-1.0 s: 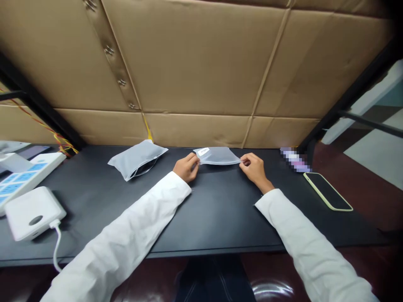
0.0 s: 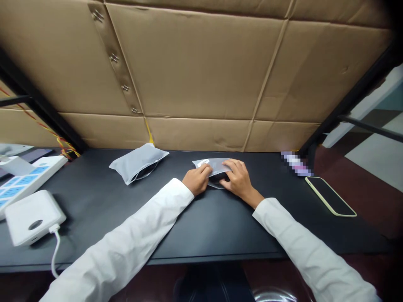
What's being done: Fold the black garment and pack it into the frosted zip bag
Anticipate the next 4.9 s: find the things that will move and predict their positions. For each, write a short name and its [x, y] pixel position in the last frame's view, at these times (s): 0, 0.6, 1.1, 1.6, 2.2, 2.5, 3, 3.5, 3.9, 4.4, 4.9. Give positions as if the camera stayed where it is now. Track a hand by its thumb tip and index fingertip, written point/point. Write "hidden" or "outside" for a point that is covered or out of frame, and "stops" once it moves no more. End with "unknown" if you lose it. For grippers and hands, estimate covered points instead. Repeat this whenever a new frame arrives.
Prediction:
frosted zip bag with white label: [214, 168] [210, 169] [202, 158] stops
black garment: [217, 179] [236, 172] [224, 180] [212, 188] [220, 184] [217, 182] [219, 199] [218, 198] [218, 210] [222, 195] [223, 197]
left hand: [205, 177]/[212, 173] [201, 178]/[213, 177] [193, 168]/[198, 161] [203, 168]/[209, 172] [202, 202]/[201, 185] [194, 193]/[193, 183] [187, 194]/[189, 191] [191, 171]/[192, 168] [186, 233]/[205, 222] [200, 224]/[208, 219] [202, 232]/[207, 229]
right hand: [223, 178]/[220, 174] [247, 165]/[240, 163] [227, 168]/[231, 164] [230, 173]/[228, 158] [245, 168]/[243, 151] [246, 184]/[244, 174] [248, 182]/[247, 183] [248, 176]/[245, 173] [251, 201]/[248, 199] [246, 170]/[251, 167] [245, 175]/[249, 168]

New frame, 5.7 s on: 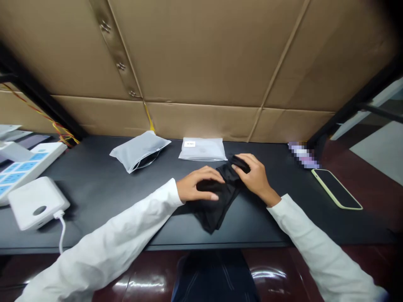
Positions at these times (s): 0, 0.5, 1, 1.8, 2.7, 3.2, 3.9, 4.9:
frosted zip bag with white label: [203, 149] [203, 149] [203, 149] [203, 149] [202, 150] [227, 166] [216, 153] [209, 156]
black garment: [221, 192] [230, 188] [224, 197] [228, 187] [244, 156] [203, 190] [227, 161] hidden
left hand: [216, 202]/[225, 187] [230, 212]/[244, 194] [207, 231]/[230, 199] [219, 178]/[215, 182] [189, 156]/[191, 157] [211, 172]/[217, 167] [204, 168]/[219, 158] [219, 178]/[215, 178]
right hand: [236, 166]/[234, 159] [248, 154]/[244, 150] [232, 186]/[222, 176] [228, 177]/[221, 172] [244, 156]/[245, 149] [212, 198]/[199, 200] [208, 170]/[205, 163] [222, 175]/[219, 178]

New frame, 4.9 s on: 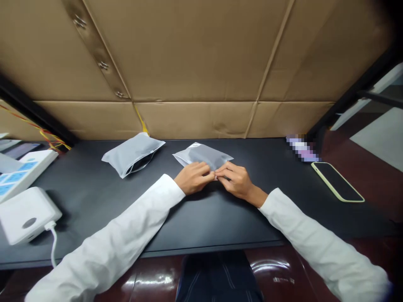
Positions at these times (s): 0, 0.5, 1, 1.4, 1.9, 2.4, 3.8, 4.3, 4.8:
frosted zip bag with white label: [203, 156] [207, 156] [214, 149] [214, 148] [214, 148] [212, 149] [215, 152] [211, 157] [210, 161]
black garment: hidden hidden hidden hidden hidden hidden hidden [216, 161] [211, 170]
left hand: [215, 178]/[211, 178] [211, 171]/[209, 170] [188, 155]/[185, 158] [187, 159]/[187, 152] [187, 159]/[187, 152] [191, 163]/[193, 151] [200, 166]/[200, 168] [203, 172]/[206, 163] [202, 170]/[206, 157]
right hand: [218, 175]/[215, 179] [219, 170]/[216, 174] [242, 150]/[243, 152] [240, 157]/[239, 148] [238, 157]/[238, 150] [232, 160]/[231, 145] [240, 154]/[240, 156] [235, 160]/[236, 161] [222, 173]/[223, 173]

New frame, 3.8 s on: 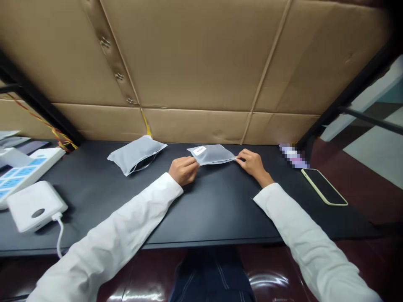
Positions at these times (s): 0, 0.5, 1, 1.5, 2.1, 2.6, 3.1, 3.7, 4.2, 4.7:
frosted zip bag with white label: [213, 154] [209, 158] [208, 162] [203, 161] [196, 162] [208, 151] [205, 149] stops
black garment: hidden [213, 163] [209, 171] [207, 170] [216, 180] [234, 209] [214, 179] [211, 182] stops
left hand: [199, 166]/[199, 169] [201, 172]/[204, 164] [201, 170]/[204, 159] [199, 170]/[203, 166] [208, 184]/[209, 184] [223, 212]/[224, 210] [212, 184]/[213, 173] [189, 159]/[198, 160] [174, 186]/[182, 173] [188, 182]/[190, 176]
right hand: [236, 158]/[236, 159] [230, 162]/[231, 163] [218, 174]/[220, 174] [216, 171]/[218, 169] [222, 166]/[223, 164] [230, 157]/[229, 156] [231, 156]/[233, 157] [225, 173]/[223, 165] [233, 173]/[236, 167] [236, 168]/[234, 165]

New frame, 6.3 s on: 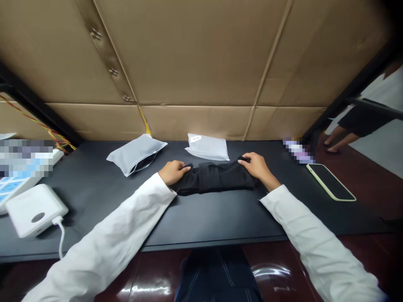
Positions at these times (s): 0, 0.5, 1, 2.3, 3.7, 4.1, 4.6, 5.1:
black garment: [215, 177] [220, 175] [216, 176] [217, 177] [219, 200] [222, 197] [224, 205] [232, 160]
left hand: [191, 167]/[182, 175] [204, 179]/[209, 166] [197, 168]/[191, 166] [209, 187]/[213, 188] [218, 185]/[213, 184] [219, 181]/[211, 183] [213, 173]/[211, 172] [200, 155]/[199, 151]
right hand: [239, 160]/[240, 159] [241, 159]/[242, 157] [239, 160]/[246, 158] [229, 168]/[224, 162] unknown

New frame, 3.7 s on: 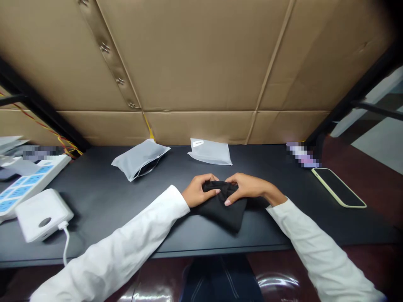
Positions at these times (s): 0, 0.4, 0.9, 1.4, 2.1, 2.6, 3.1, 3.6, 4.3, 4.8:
frosted zip bag with white label: [210, 152] [210, 152] [210, 152] [209, 152] [215, 159] [221, 157] [227, 159] [217, 161] [216, 157] [209, 156]
black garment: [222, 206] [225, 202] [227, 211] [235, 164] [232, 177] [221, 183] [219, 174] [218, 165] [218, 165] hidden
left hand: [220, 190]/[215, 189] [222, 186]/[214, 188] [216, 178]/[214, 177] [202, 160]/[201, 155] [215, 174]/[223, 168] [214, 172]/[223, 163] [222, 174]/[228, 169] [208, 164]/[208, 166] [205, 163]/[208, 162] [213, 174]/[217, 169]

